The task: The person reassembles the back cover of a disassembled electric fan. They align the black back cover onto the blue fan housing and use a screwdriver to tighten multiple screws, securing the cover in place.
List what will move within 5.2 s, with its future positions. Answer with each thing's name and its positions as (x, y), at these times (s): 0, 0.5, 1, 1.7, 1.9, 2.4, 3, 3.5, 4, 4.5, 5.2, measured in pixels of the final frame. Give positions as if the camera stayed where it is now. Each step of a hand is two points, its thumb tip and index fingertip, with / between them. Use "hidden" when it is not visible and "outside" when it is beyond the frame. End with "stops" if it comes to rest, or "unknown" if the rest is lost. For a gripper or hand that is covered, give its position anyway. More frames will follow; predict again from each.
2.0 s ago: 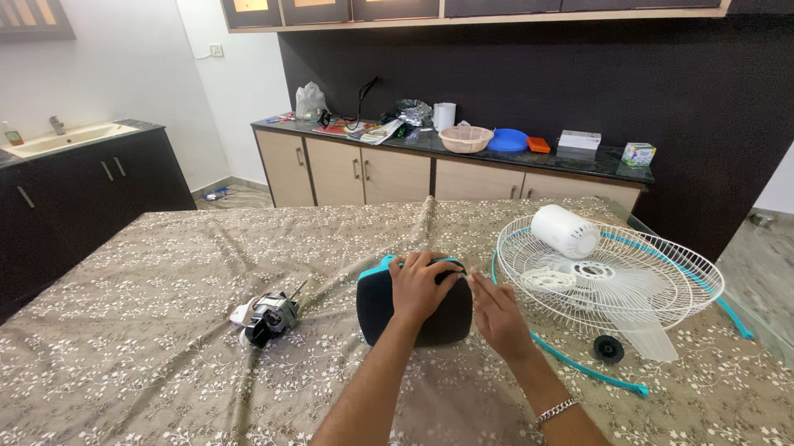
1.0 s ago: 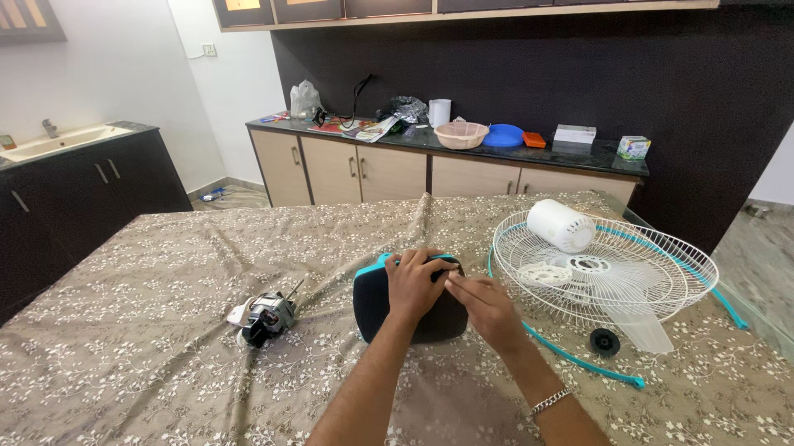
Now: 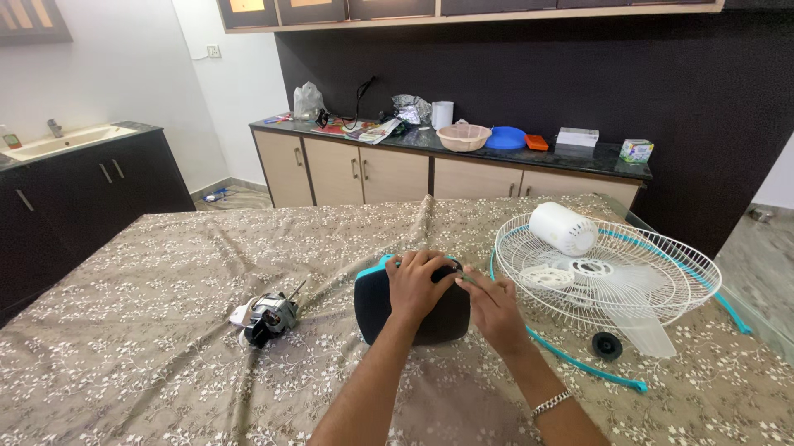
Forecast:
green-handled screwdriver: (471, 280) (474, 277) (469, 279) (463, 282) (465, 284) hidden hidden hidden (489, 277) (487, 324) (482, 329)
left hand: (454, 276)/(448, 266) (453, 275)/(450, 269) (450, 275)/(453, 269) (452, 275)/(448, 261) (453, 275)/(447, 266) (453, 273)/(450, 268) (452, 273)/(452, 269) (452, 274)/(452, 269) (453, 274)/(451, 268) (448, 282)/(450, 268) (382, 314)/(357, 310)
right hand: (469, 294)/(459, 282) (469, 292)/(462, 274) (461, 302)/(452, 284) (464, 303)/(458, 291) (468, 304)/(466, 296) (469, 300)/(461, 287) (464, 294)/(459, 284) (463, 297)/(455, 280) (479, 272)/(479, 266) (481, 338)/(483, 335) (480, 346)/(483, 339)

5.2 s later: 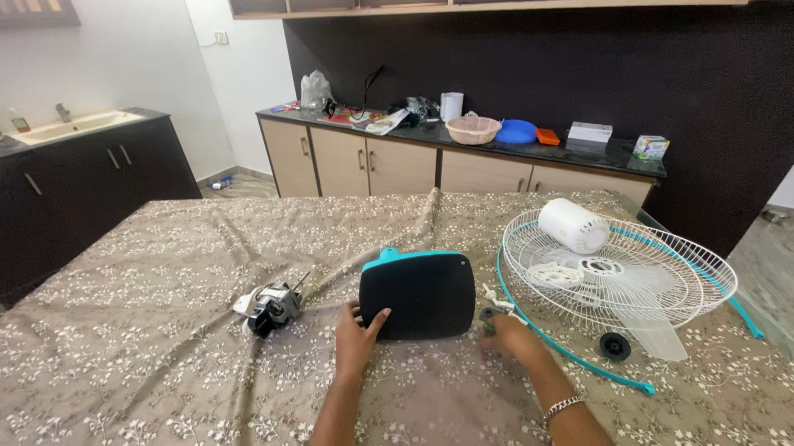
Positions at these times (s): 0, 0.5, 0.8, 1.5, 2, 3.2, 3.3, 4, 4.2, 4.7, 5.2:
blue fan housing with black cover: (417, 295) (405, 292) (405, 290) (391, 277) (383, 279) (388, 276) stops
green-handled screwdriver: (488, 328) (487, 316) (478, 319) (468, 321) (465, 324) (456, 317) (456, 316) (460, 317) (460, 318) (454, 319) (448, 325)
left hand: (388, 310)/(362, 306) (361, 294)/(352, 297) (349, 294)/(350, 302) (395, 298)/(381, 287) (397, 301)/(399, 295) (410, 306)/(403, 297) (410, 307)/(403, 299) (412, 308)/(405, 304) (411, 307)/(408, 300) stops
right hand: (485, 345)/(489, 338) (478, 323)/(484, 320) (460, 325)/(465, 321) (448, 321)/(453, 309) (445, 329)/(450, 318) (436, 316)/(440, 318) (436, 316)/(441, 317) (440, 315)/(443, 318) (440, 316)/(443, 318) (436, 318)/(440, 317) (434, 322)/(436, 311)

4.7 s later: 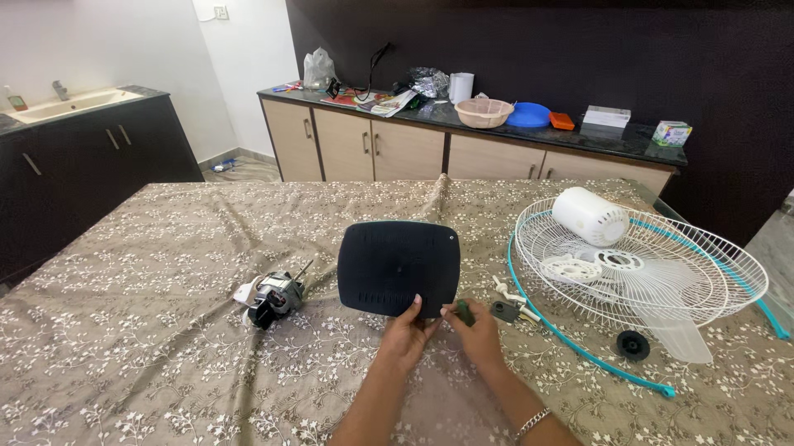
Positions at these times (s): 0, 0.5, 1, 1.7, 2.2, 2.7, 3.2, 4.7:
green-handled screwdriver: (464, 312) (457, 318) (458, 317) (458, 317) (479, 310) (469, 308) (469, 313) (447, 336)
right hand: (445, 311)/(449, 310) (443, 315)/(445, 304) (443, 316)/(448, 305) (444, 316)/(450, 304) (474, 302)/(464, 306) (461, 309)/(461, 301) (458, 314)/(465, 305) (441, 346)/(444, 323)

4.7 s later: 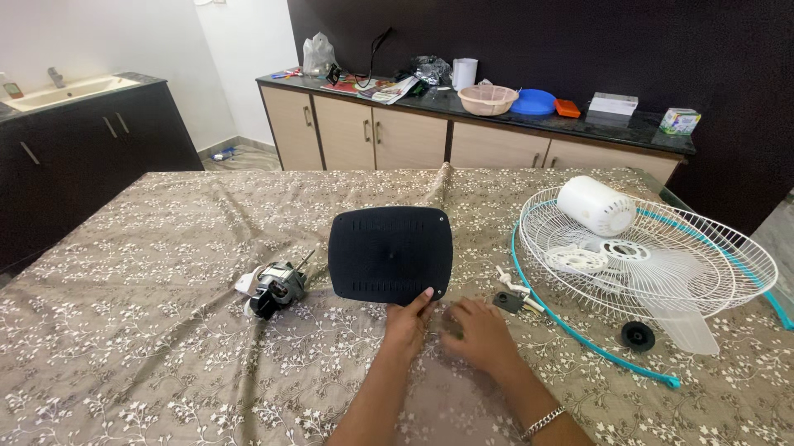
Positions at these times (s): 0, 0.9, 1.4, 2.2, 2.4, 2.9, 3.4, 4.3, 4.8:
green-handled screwdriver: (452, 326) (480, 305) (466, 299) (482, 298) (475, 301) (461, 300) stops
right hand: (446, 336)/(449, 313) (471, 304)/(466, 279) (447, 315)/(470, 266) (469, 299)/(479, 292) (463, 305)/(473, 297) (456, 308)/(463, 293) (456, 316)/(454, 294) (458, 314)/(456, 294) (460, 309)/(460, 294)

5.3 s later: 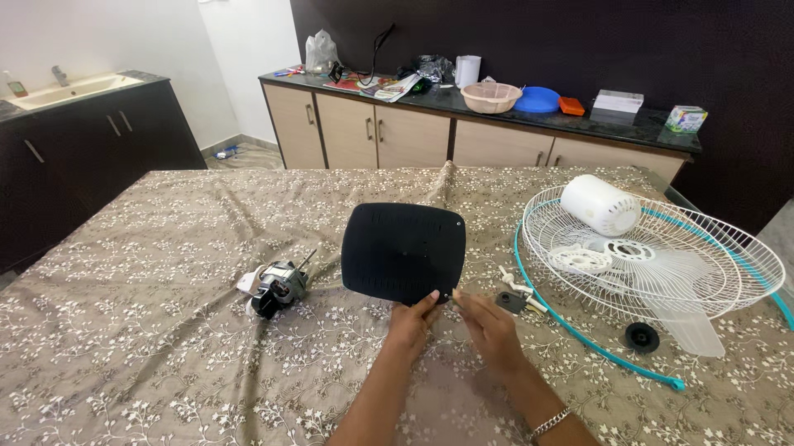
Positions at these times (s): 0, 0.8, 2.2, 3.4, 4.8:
blue fan housing with black cover: (403, 253) (404, 251) (402, 253) (395, 254) (428, 258)
green-handled screwdriver: (455, 300) (460, 297) (458, 300) (457, 306) (501, 313)
left hand: (434, 295)/(417, 284) (435, 295)/(418, 284) (436, 294)/(416, 282) (430, 294)/(411, 282) (418, 287)/(382, 277)
right hand: (457, 312)/(455, 295) (460, 311)/(458, 290) (458, 311)/(458, 294) (451, 312)/(454, 297) (493, 339)/(509, 330)

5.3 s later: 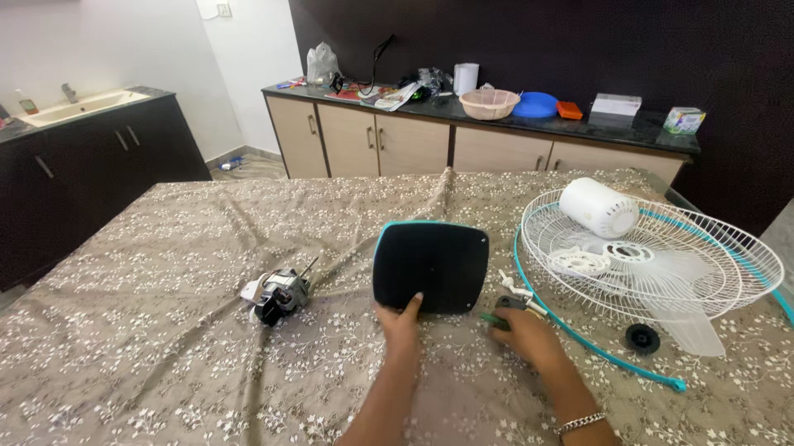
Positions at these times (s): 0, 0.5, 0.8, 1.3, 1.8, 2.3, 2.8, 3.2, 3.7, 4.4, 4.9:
blue fan housing with black cover: (431, 268) (429, 277) (431, 268) (422, 245) (422, 246) (424, 246) (425, 241) (428, 244) (423, 242) (431, 245) (434, 246)
green-handled screwdriver: (495, 321) (473, 318) (463, 312) (446, 297) (447, 299) (447, 302) (446, 306) (446, 310) (482, 300) (460, 308) (454, 315)
left hand: (418, 295)/(374, 282) (395, 288)/(376, 271) (399, 288)/(378, 274) (404, 285)/(395, 276) (412, 291)/(403, 277) (415, 292)/(404, 276) (415, 290)/(406, 277) (416, 291)/(407, 278) (404, 286)/(394, 276) (417, 291)/(402, 281) (418, 291)/(402, 280)
right hand: (489, 332)/(493, 321) (471, 327)/(470, 314) (453, 320)/(456, 312) (435, 304)/(432, 304) (436, 307)/(433, 306) (439, 309)/(436, 308) (438, 314)/(439, 301) (435, 315)/(445, 304) (473, 293)/(464, 306) (448, 311)/(453, 305) (440, 317)/(448, 311)

